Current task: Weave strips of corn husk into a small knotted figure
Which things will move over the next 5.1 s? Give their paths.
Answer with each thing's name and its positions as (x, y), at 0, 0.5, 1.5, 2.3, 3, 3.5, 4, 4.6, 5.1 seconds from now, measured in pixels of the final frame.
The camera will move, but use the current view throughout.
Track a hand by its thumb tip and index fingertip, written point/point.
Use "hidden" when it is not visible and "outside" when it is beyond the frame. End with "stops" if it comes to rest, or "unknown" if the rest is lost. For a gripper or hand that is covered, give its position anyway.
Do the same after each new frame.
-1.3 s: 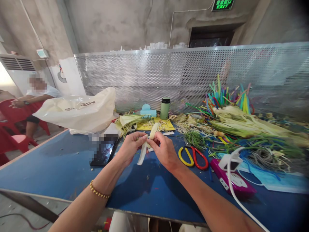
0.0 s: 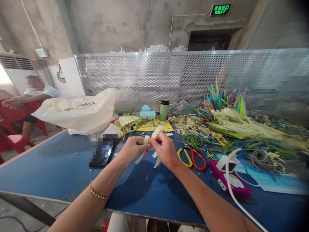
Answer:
pale knotted corn husk strips: (149, 142) (149, 142) (145, 139) (147, 142) (147, 141) (149, 147) (158, 158) (151, 142) (152, 141)
left hand: (155, 144)/(151, 147) (154, 142)/(150, 149) (145, 140)/(143, 145) (150, 144)/(146, 149) (150, 143)/(146, 147) (151, 150)/(148, 155) (157, 162)/(154, 165) (154, 144)/(151, 147) (154, 144)/(151, 148)
right hand: (150, 139)/(156, 143) (151, 138)/(157, 143) (155, 140)/(156, 144) (153, 135)/(152, 141) (152, 141)/(154, 147) (150, 142)/(150, 145) (153, 134)/(152, 137) (152, 135)/(154, 143) (153, 135)/(157, 143)

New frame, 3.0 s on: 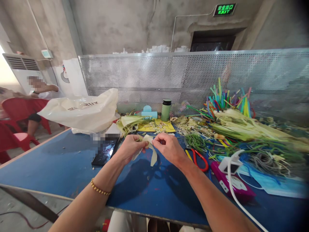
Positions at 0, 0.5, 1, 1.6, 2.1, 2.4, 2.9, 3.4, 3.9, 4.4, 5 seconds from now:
pale knotted corn husk strips: (149, 141) (150, 147) (159, 158) (153, 142) (154, 141) (156, 142) (156, 146) (157, 149) (147, 136) (150, 139) (149, 138)
left hand: (151, 143)/(148, 147) (152, 150)/(150, 155) (159, 162)/(156, 165) (156, 144)/(153, 147) (155, 144)/(152, 148) (156, 143)/(156, 150) (159, 145)/(155, 154) (160, 147)/(158, 157) (149, 134)/(148, 140) (154, 141)/(152, 142) (150, 136)/(146, 142)
right hand: (154, 141)/(156, 147) (152, 142)/(152, 145) (155, 134)/(154, 138) (154, 136)/(156, 143) (155, 136)/(159, 143) (157, 134)/(161, 142) (161, 130)/(162, 138) (154, 138)/(153, 143) (158, 132)/(158, 139) (152, 142)/(155, 148) (151, 144)/(155, 151)

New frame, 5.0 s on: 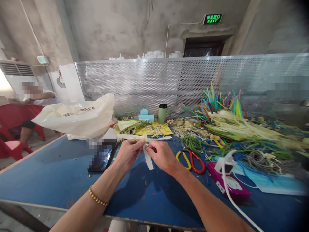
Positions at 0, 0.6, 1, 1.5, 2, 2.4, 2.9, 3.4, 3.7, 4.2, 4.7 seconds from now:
left hand: (147, 140)/(143, 146) (147, 139)/(148, 146) (144, 136)/(147, 147) (147, 138)/(148, 147) (148, 140)/(149, 151) (150, 142)/(150, 152) (148, 139)/(147, 152) (149, 141)/(146, 144) (150, 141)/(146, 143) (145, 139)/(142, 142) (148, 141)/(146, 139)
right hand: (148, 148)/(152, 154) (150, 143)/(147, 145) (152, 141)/(150, 145) (150, 144)/(147, 147) (151, 136)/(152, 145) (149, 139)/(151, 145) (148, 139)/(150, 147) (147, 140)/(150, 147) (147, 143)/(152, 149) (148, 143)/(153, 149) (146, 144)/(150, 148)

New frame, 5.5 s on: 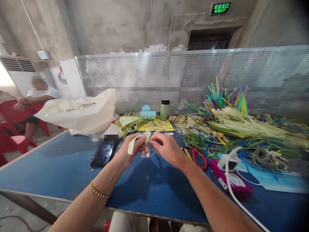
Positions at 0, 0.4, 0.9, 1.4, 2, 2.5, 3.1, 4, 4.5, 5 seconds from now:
pale knotted corn husk strips: (147, 139) (148, 140) (147, 139) (150, 144) (151, 146) (148, 139) (146, 139) (145, 137) (146, 138) (147, 139)
left hand: (149, 137)/(147, 143) (150, 136)/(149, 142) (152, 138)/(149, 144) (154, 141)/(153, 150) (153, 141)/(153, 151) (147, 133)/(148, 139) (145, 133)/(149, 137) (149, 136)/(147, 140) (148, 136)/(150, 138) (150, 136)/(147, 142)
right hand: (150, 141)/(152, 146) (152, 141)/(152, 144) (153, 139)/(154, 143) (151, 138)/(152, 142) (151, 137)/(153, 141) (148, 140)/(150, 145) (147, 142)/(155, 146) (147, 140)/(151, 142) (152, 133)/(153, 141) (150, 140)/(151, 145)

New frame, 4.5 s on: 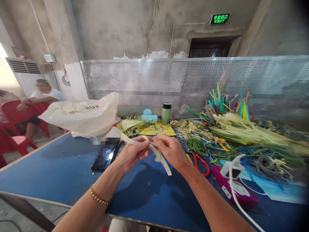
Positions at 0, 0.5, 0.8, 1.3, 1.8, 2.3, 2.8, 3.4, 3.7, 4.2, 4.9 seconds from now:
pale knotted corn husk strips: (148, 143) (149, 144) (148, 144) (154, 151) (154, 163) (155, 147) (157, 143) (156, 145) (157, 146) (158, 148) (159, 153)
left hand: (150, 141)/(152, 143) (153, 141)/(149, 147) (151, 140)/(147, 145) (155, 153)/(156, 150) (159, 163)/(157, 157) (154, 145)/(151, 145) (151, 147)/(156, 146) (153, 148)/(157, 147) (154, 149)/(158, 150) (156, 144)/(158, 144) (162, 160)/(162, 163)
right hand: (155, 138)/(155, 146) (153, 144)/(153, 150) (152, 144)/(153, 151) (155, 144)/(152, 149) (149, 153)/(146, 156) (156, 141)/(158, 145) (158, 138)/(160, 141) (156, 140)/(158, 143) (156, 140)/(158, 144) (159, 135)/(162, 140) (154, 142)/(157, 147)

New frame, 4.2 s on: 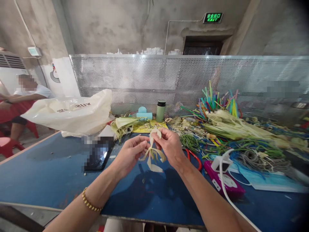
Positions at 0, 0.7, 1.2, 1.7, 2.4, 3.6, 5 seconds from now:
pale knotted corn husk strips: (152, 145) (152, 150) (150, 144) (147, 146) (145, 144) (144, 142) (144, 141)
left hand: (149, 142)/(151, 142) (156, 157)/(156, 160) (152, 146)/(149, 145) (149, 142)/(147, 145) (145, 140)/(145, 144) (146, 140)/(144, 141) (146, 139)/(144, 145)
right hand: (152, 132)/(155, 137) (147, 140)/(151, 145) (151, 139)/(151, 146) (149, 144)/(152, 148) (150, 140)/(150, 142) (151, 144)/(153, 151) (149, 143)/(149, 150)

